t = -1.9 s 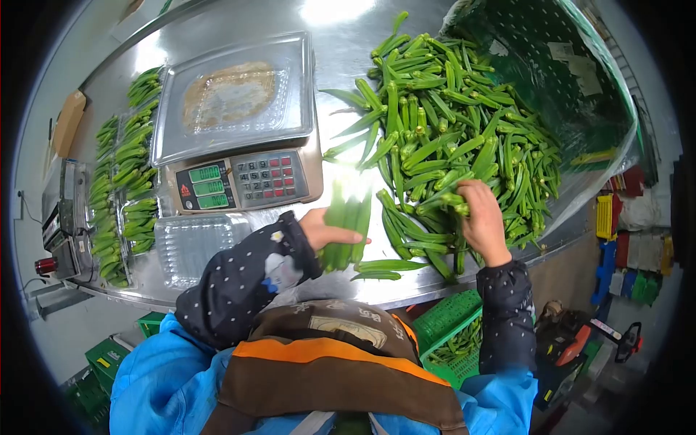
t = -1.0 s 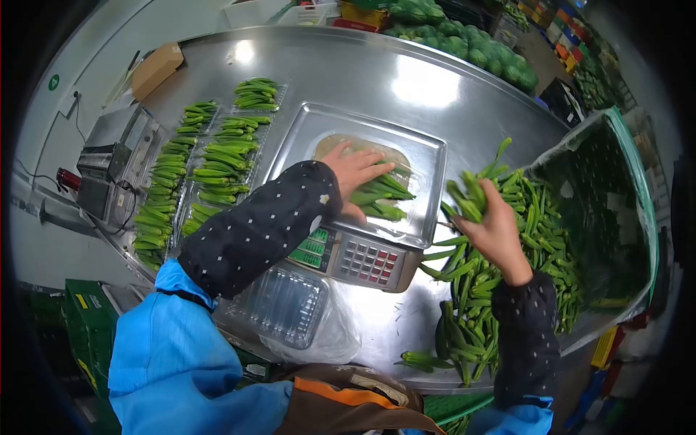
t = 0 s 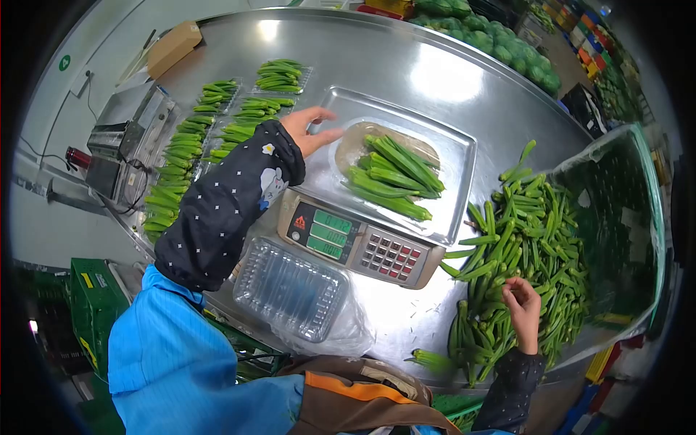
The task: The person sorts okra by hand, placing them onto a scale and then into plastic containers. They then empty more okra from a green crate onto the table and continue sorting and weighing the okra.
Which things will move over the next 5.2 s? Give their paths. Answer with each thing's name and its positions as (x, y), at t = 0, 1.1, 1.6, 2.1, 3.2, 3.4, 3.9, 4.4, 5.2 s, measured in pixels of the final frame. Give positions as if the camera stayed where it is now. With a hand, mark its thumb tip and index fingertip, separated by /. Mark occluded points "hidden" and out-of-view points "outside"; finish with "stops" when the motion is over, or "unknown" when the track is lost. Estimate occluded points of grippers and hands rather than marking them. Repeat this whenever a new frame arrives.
clear plastic tray: (391, 176) (390, 175) (388, 180) (290, 151) (423, 329) (431, 332) (434, 338) (428, 315) (394, 180)
bunch of okra: (385, 189) (385, 189) (380, 193) (291, 170) (411, 354) (416, 353) (420, 359) (403, 331) (388, 191)
bunch of okra: (405, 163) (405, 163) (398, 162) (303, 134) (422, 296) (434, 326) (451, 326) (446, 297) (410, 166)
single okra pod: hidden hidden hidden hidden hidden (396, 326) (531, 411) hidden hidden
left hand: (336, 135)/(333, 119) (346, 160)/(337, 157) (349, 173)/(355, 154) (247, 158)/(251, 142) (373, 319)/(389, 296) (376, 320)/(391, 301) (382, 327)/(398, 305) (375, 296)/(385, 271) (337, 147)/(336, 131)
right hand: (506, 291)/(508, 282) (514, 314)/(520, 306) (419, 188)/(420, 178) (471, 264)/(470, 259) (394, 338)/(396, 325) (401, 344)/(405, 326) (549, 400)/(552, 387) (502, 405)/(510, 397) (535, 303)/(543, 297)

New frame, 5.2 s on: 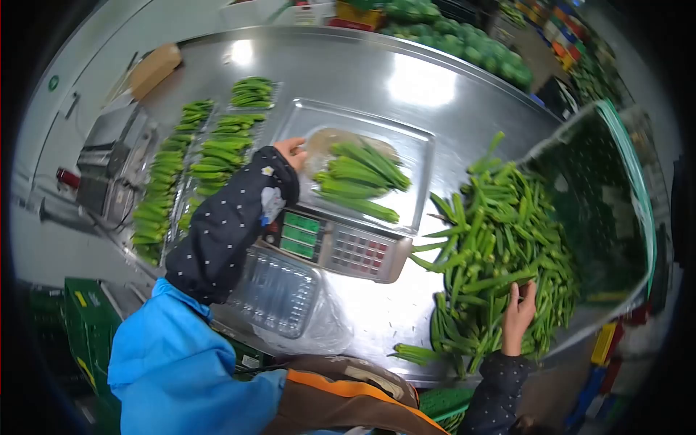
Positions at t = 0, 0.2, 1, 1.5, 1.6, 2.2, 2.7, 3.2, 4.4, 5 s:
clear plastic tray: (359, 179) (361, 181) (361, 181) (362, 180) (363, 178) (191, 196) (211, 214) (201, 216) stops
clear plastic tray: hidden hidden hidden hidden hidden hidden (256, 288) (267, 287) (350, 165) (350, 165)
bunch of okra: (353, 190) (353, 192) (353, 192) (354, 190) (354, 189) (187, 210) (209, 223) (198, 223) stops
bunch of okra: (372, 165) (366, 165) (366, 165) (368, 165) (369, 163) (195, 176) (213, 197) (204, 202) stops
slender okra pod: (500, 281) (393, 171) (383, 162) (386, 161) (386, 158) (192, 160) hidden hidden hidden hidden
left hand: (303, 153)/(302, 139) (293, 159)/(294, 149) (297, 160)/(299, 155) (315, 176)/(320, 168) (315, 177)/(320, 160) (167, 226)/(166, 210) (184, 234)/(186, 231) (247, 323)/(248, 301) (450, 264)/(455, 250) (451, 286)/(445, 269)
right hand: (513, 286)/(521, 279) (414, 204)/(420, 184) (433, 211)/(432, 210) (403, 212)/(408, 202) (402, 211)/(407, 198) (236, 222)/(240, 201) (303, 319)/(288, 311) (317, 323)/(308, 319) (490, 293)/(486, 283) (490, 290)/(507, 291)

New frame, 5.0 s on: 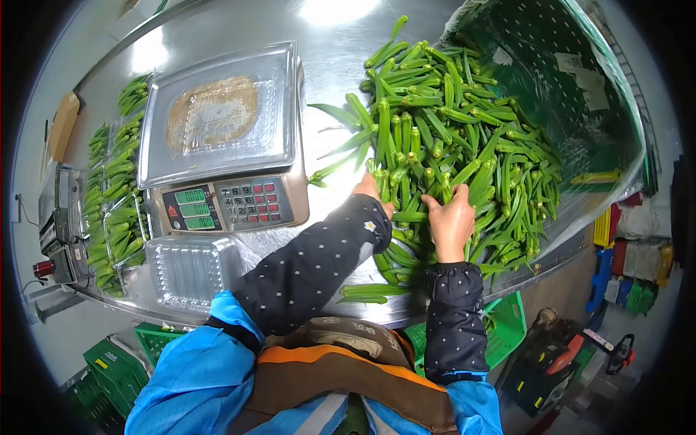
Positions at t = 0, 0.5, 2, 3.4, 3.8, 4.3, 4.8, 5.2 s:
bunch of okra: (381, 185) (420, 237) (435, 191) (335, 220) (252, 205) (208, 154) (210, 144) (203, 152)
bunch of okra: (446, 187) (474, 226) (468, 183) (444, 231) (317, 180) (189, 97) (204, 101) (208, 108)
left hand: (383, 203)/(369, 185) (403, 239)/(419, 222) (417, 184)/(426, 170) (355, 223)/(352, 219) (272, 232)/(263, 210) (212, 170)/(200, 127) (191, 163)/(185, 139) (174, 149)/(157, 117)
right hand: (431, 197)/(455, 193) (488, 225)/(483, 207) (472, 194)/(477, 183) (443, 235)/(429, 223) (306, 194)/(313, 163) (202, 112)/(189, 82) (232, 115)/(226, 81) (250, 100)/(227, 94)

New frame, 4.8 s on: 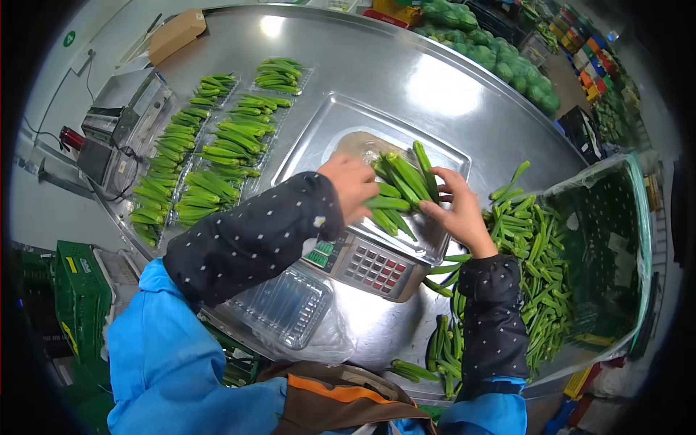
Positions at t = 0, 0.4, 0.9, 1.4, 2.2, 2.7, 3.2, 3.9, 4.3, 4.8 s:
bunch of okra: (411, 176) (405, 181) (398, 184) (404, 188) stops
thick okra pod: hidden hidden hidden hidden (378, 172) (412, 179) (443, 357) (425, 394) (421, 392) (442, 319)
left hand: (364, 215)/(372, 193) (348, 188)/(354, 149) (336, 181)/(354, 164) (353, 164)/(362, 153) (385, 177)/(390, 161) (414, 188)/(405, 173) (439, 361)/(444, 345) (413, 392)/(426, 384) (410, 384)/(420, 381) (352, 363)/(363, 357)
right hand: (425, 205)/(432, 172) (437, 199)/(425, 181) (432, 205)/(421, 194) (475, 280)/(474, 273) (457, 320)/(454, 317) (452, 328)/(450, 324) (433, 370)/(434, 352) (423, 403)/(425, 387) (418, 404)/(419, 387) (446, 339)/(452, 325)

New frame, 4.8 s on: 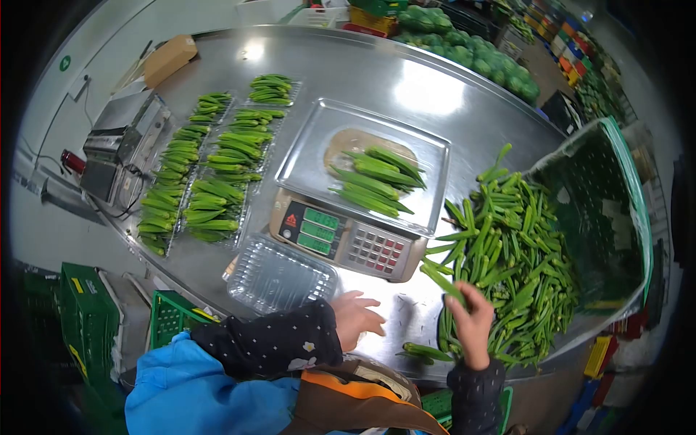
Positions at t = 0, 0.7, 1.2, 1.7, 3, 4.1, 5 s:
clear plastic tray: (376, 181) (376, 181) (376, 181) (376, 181) (376, 181) (374, 180) (289, 164)
bunch of okra: (370, 195) (370, 195) (370, 195) (370, 195) (370, 195) (367, 194) (279, 183)
bunch of okra: (387, 167) (387, 167) (387, 167) (387, 167) (387, 167) (382, 165) (287, 147)
left hand: (363, 340)/(373, 334) (289, 379)/(297, 369) (300, 327)/(317, 342) (294, 364)/(298, 358) (378, 169)/(391, 156) (333, 172)/(329, 164) (247, 184)/(241, 166)
right hand: (450, 303)/(454, 289) (445, 270)/(445, 260) (433, 388)/(430, 383) (458, 348)/(464, 337) (473, 326)/(480, 320) (402, 162)/(407, 152) (346, 192)/(355, 172)

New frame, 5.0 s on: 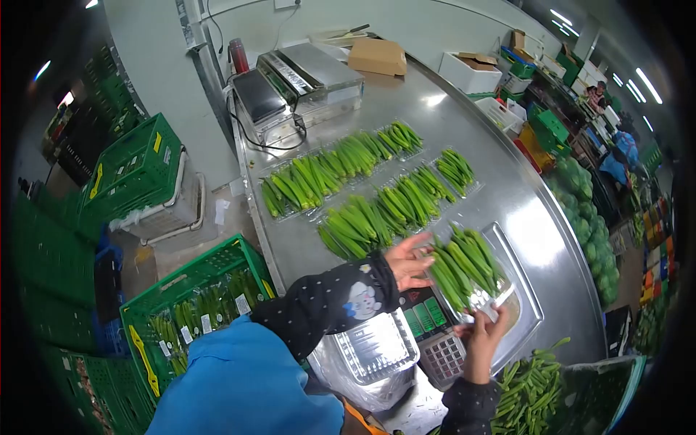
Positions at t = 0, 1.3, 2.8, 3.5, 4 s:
clear plastic tray: (465, 270) (398, 216) hidden hidden hidden
clear plastic tray: (375, 343) (386, 339) (492, 306) stops
bunch of okra: (451, 278) (390, 223) hidden hidden hidden
bunch of okra: (476, 259) (407, 211) hidden hidden hidden
bunch of okra: hidden hidden hidden (428, 421) (471, 406)
left hand: (431, 260)/(427, 235) (353, 364)/(372, 365) (482, 396)/(483, 383) (437, 425)/(436, 424) (457, 415)/(465, 406)
right hand: (479, 315)/(493, 306) (415, 394)/(416, 389) (510, 398)/(520, 399) (508, 404)/(512, 397) (511, 400)/(512, 394)

